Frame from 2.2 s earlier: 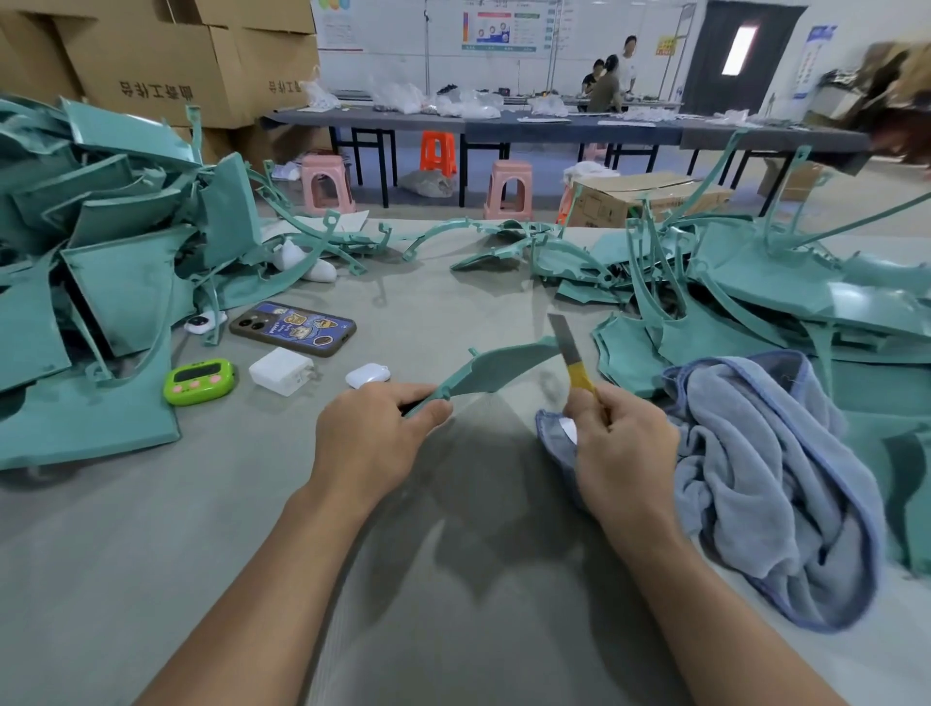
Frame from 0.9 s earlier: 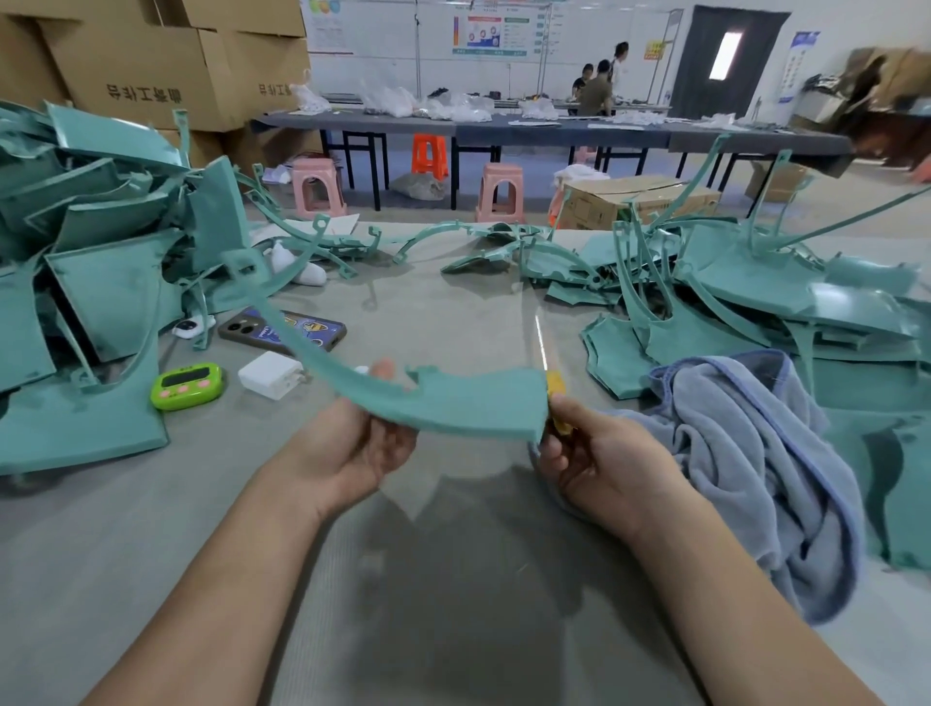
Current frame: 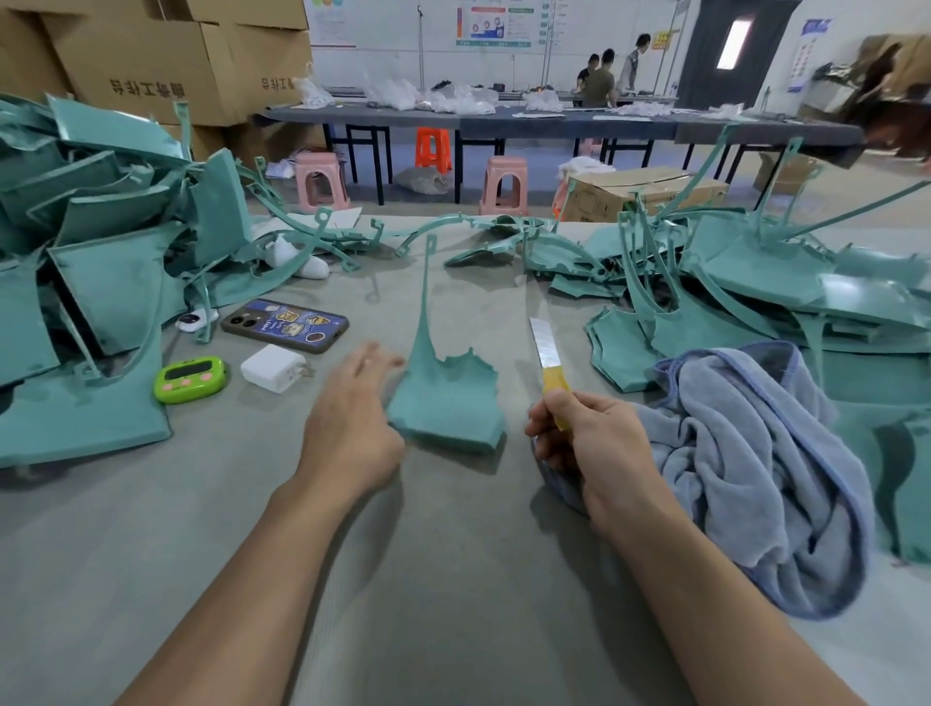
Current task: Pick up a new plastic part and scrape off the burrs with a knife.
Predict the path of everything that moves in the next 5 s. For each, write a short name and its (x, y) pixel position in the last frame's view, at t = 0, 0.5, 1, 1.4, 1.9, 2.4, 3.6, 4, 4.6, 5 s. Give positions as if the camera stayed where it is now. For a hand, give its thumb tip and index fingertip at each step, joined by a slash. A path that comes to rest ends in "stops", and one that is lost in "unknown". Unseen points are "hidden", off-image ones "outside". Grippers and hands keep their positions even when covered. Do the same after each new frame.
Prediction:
green plastic part with curved arm: (445, 399) (466, 400) (503, 405) (493, 385) (489, 377) (490, 373) (550, 357) (543, 355) (529, 372) (530, 370)
knife with yellow handle: (551, 371) (532, 382) (579, 378) (574, 340) (509, 386) (581, 375) (676, 332) (516, 382) (559, 356) (598, 342)
left hand: (384, 426)/(408, 373) (404, 447)/(442, 388) (433, 441)/(477, 395) (457, 383)/(464, 380) (461, 376)/(473, 373) (448, 369)/(462, 383) (449, 371)/(442, 356) (461, 382)/(458, 375) (456, 389)/(460, 383) (453, 388)/(457, 381)
right hand: (548, 398)/(532, 419) (528, 406)/(515, 421) (575, 396)/(564, 408) (572, 369)/(560, 404) (522, 399)/(531, 444) (589, 393)/(586, 435) (644, 356)/(636, 356) (533, 404)/(549, 440) (580, 369)/(599, 413) (615, 361)/(629, 404)

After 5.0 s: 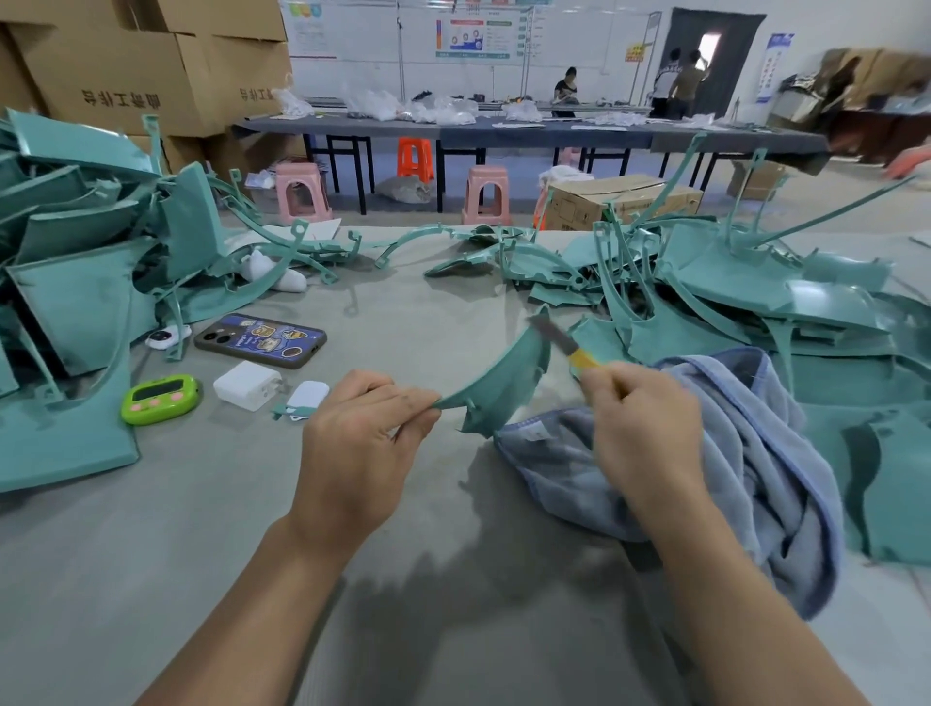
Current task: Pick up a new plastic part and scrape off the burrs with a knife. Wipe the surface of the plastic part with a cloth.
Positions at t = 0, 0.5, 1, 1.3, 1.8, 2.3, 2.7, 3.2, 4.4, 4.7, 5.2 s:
green plastic part with curved arm: (506, 383) (505, 364) (460, 346) (433, 412) (429, 385) (402, 355) (416, 357) (406, 366) (498, 344) (467, 407) (412, 366)
knife with yellow handle: (573, 352) (533, 355) (547, 354) (531, 382) (535, 357) (565, 367) (545, 359) (587, 365) hidden hidden hidden
blue-grey cloth: (742, 469) (742, 469) (742, 469) (742, 469) (742, 469) (742, 469) (742, 469) (742, 469) (597, 454) (616, 455) (592, 453)
left hand: (429, 402)/(433, 396) (462, 431)/(475, 391) (436, 392)/(367, 314) (419, 416)/(412, 390) (369, 427)/(403, 379) (360, 388)/(355, 337) (366, 394)/(368, 370) (365, 396)/(369, 405) (422, 408)/(455, 422) (454, 415)/(458, 348) (392, 361)/(442, 371)
right hand: (590, 371)/(605, 414) (531, 382)/(505, 392) (543, 376)/(526, 392) (534, 404)/(515, 417) (543, 381)/(527, 410) (577, 382)/(565, 425) (554, 375)/(546, 427) (594, 379)/(582, 423) (420, 378)/(418, 383) (490, 358)/(484, 375) (429, 410)/(401, 385)

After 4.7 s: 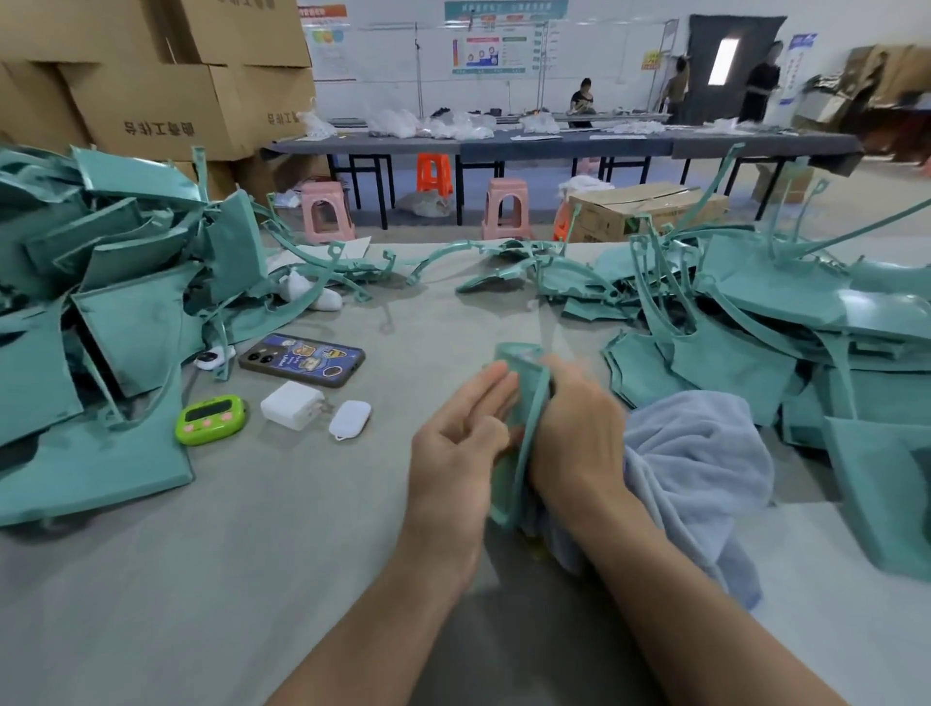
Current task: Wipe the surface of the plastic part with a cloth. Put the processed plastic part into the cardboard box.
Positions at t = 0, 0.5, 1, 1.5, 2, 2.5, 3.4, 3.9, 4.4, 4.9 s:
green plastic part with curved arm: (516, 429) (462, 387) (472, 403) (452, 395) (479, 403) (446, 388) (427, 418) (485, 446) (477, 446) (896, 540)
blue-grey cloth: (676, 480) (651, 483) (662, 459) (587, 464) (574, 487) (639, 507) (618, 492) (721, 537) stops
left hand: (503, 438)/(505, 370) (441, 384)/(488, 392) (480, 443)/(488, 408) (438, 411)/(452, 413) (491, 400)/(479, 383) (399, 371)/(468, 390) (375, 382)/(392, 366) (458, 413)/(426, 351) (419, 381)/(419, 358) outside
right hand: (534, 378)/(529, 396) (477, 432)/(449, 408) (530, 343)/(538, 378) (580, 368)/(581, 398) (516, 398)/(507, 410) (434, 483)/(422, 412) (585, 410)/(591, 391) (529, 437)/(509, 416) (528, 475)/(505, 440) outside

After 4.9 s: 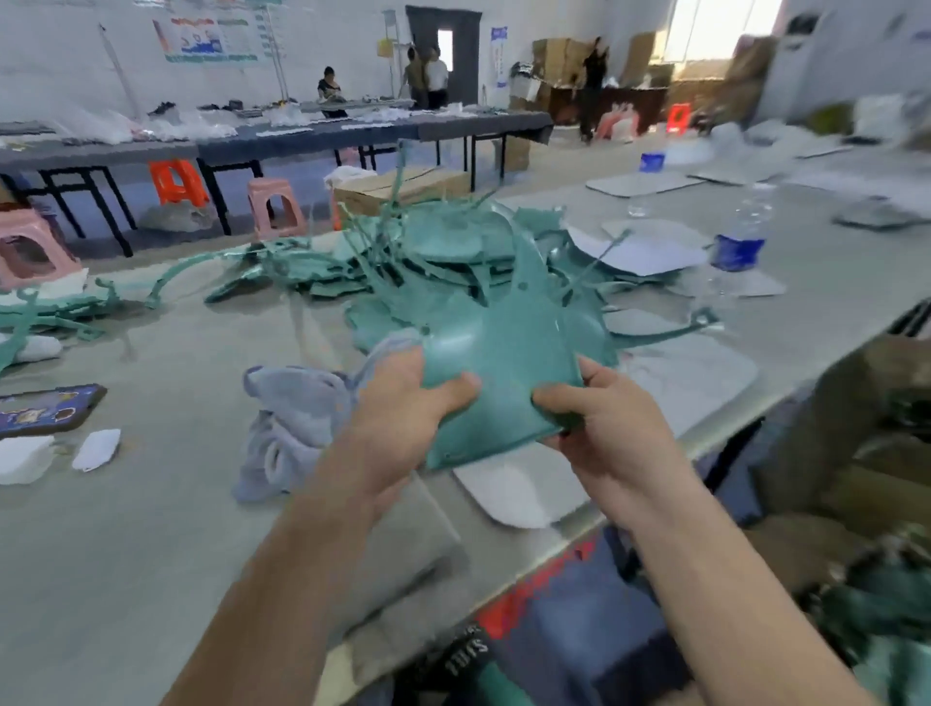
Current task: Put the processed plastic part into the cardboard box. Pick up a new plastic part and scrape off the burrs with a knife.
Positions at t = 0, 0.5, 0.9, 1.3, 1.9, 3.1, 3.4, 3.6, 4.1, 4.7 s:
green plastic part with curved arm: (498, 371) outside outside outside outside hidden hidden hidden hidden hidden
green plastic part with curved arm: (364, 317) (364, 317) (364, 317) (364, 317) (364, 317) (364, 317) (364, 317) (355, 296) (367, 304) (201, 292)
left hand: (475, 382)/(487, 360) outside outside outside (743, 537)/(748, 528) (231, 372)/(182, 349) (223, 376)/(175, 360) (234, 376)/(184, 359) (219, 376)/(169, 358) (190, 367)/(171, 358)
right hand: (530, 407)/(513, 370) outside outside outside (740, 517)/(734, 509) (395, 331)/(402, 294) (384, 324)/(422, 285) (337, 368)/(357, 306) (398, 331)/(377, 293) (266, 328)/(228, 315)

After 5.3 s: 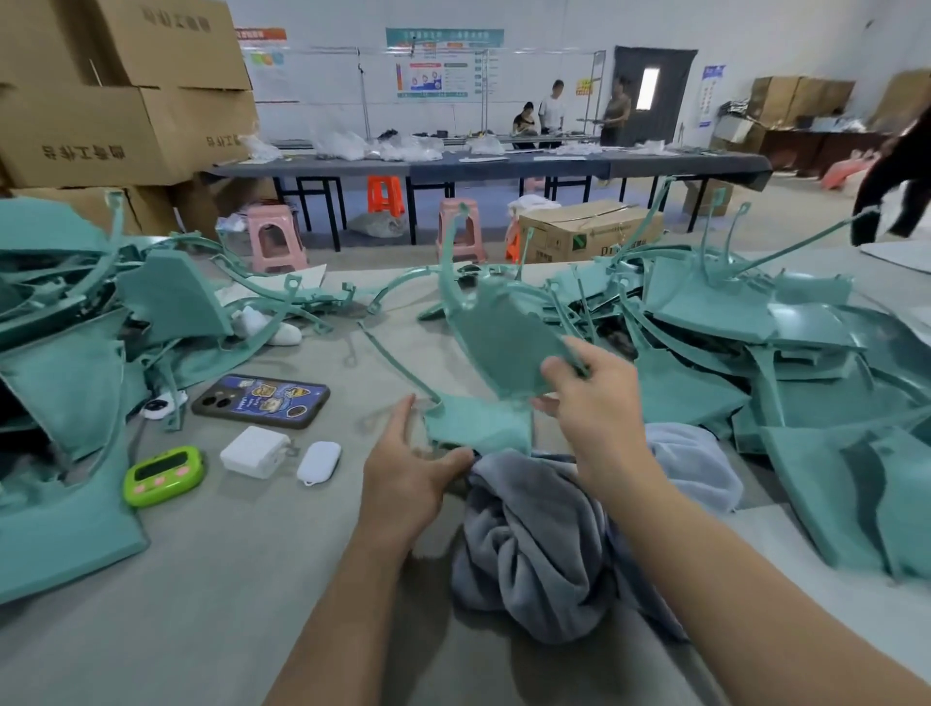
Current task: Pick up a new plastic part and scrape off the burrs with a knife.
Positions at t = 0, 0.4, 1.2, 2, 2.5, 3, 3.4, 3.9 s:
knife with yellow handle: hidden hidden (516, 534) (565, 479) (493, 473) (534, 445) (583, 414) (584, 416)
blue-grey cloth: (553, 542) (553, 542) (669, 462) (696, 462) stops
green plastic part with curved arm: (509, 339) (469, 375) (386, 400) (461, 431) (454, 454) (466, 455) (456, 454) (466, 462)
left hand: (473, 455)/(418, 390) (454, 415)/(443, 398) (370, 416)/(369, 405) (411, 465)/(426, 447) (426, 473)/(446, 456) (440, 473)/(437, 485) (438, 467)/(454, 471) (444, 474)/(452, 481)
right hand: (547, 364)/(528, 350) (517, 425)/(509, 410) (645, 373)/(645, 316) (595, 485)/(605, 498) (515, 495)/(528, 525) (551, 464)/(559, 492) (597, 432)/(597, 463) (594, 433)/(600, 469)

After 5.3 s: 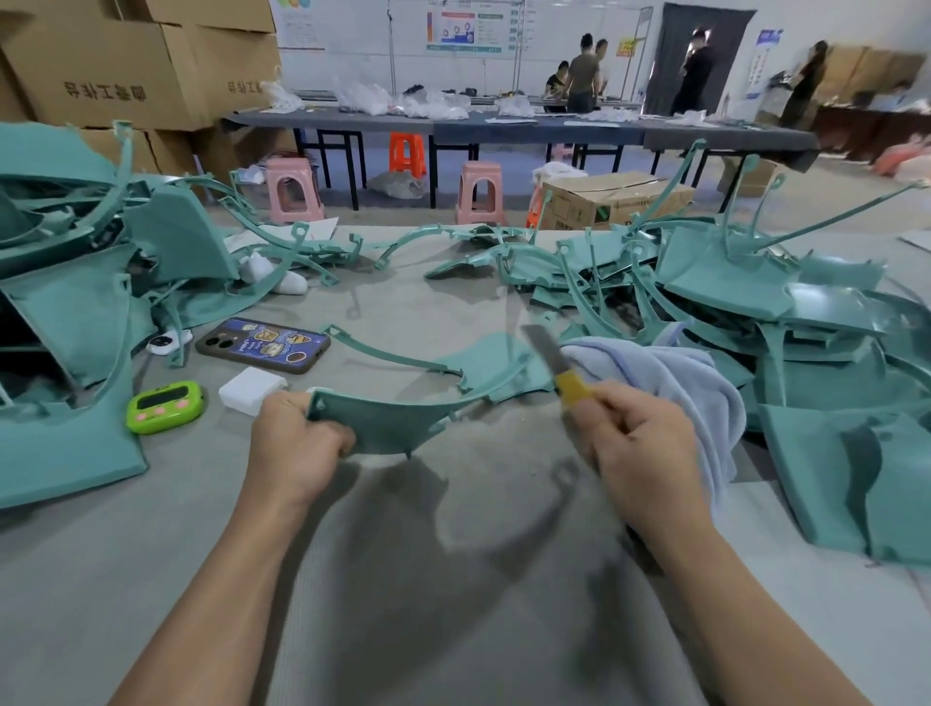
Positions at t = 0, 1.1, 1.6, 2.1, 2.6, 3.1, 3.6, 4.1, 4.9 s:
knife with yellow handle: (563, 376) (512, 395) (500, 401) (473, 420) (539, 381) (546, 381) (534, 385) (511, 396) (526, 395)
green plastic part with curved arm: (386, 424) (405, 418) (416, 407) (414, 408) (413, 411) (432, 421) (441, 415) (439, 410) (436, 399)
left hand: (343, 444)/(341, 428) (353, 437)/(335, 442) (374, 429)/(418, 411) (383, 427)/(408, 437) (384, 449)/(370, 441) (395, 386)/(413, 391) (405, 383)/(421, 397) (414, 386)/(429, 382) (413, 396)/(421, 392)
right hand: (574, 400)/(580, 432) (521, 419)/(518, 438) (509, 428)/(509, 451) (485, 450)/(490, 470) (551, 410)/(535, 424) (553, 416)/(557, 455) (551, 419)/(568, 457) (529, 425)/(551, 467) (538, 418)/(557, 458)

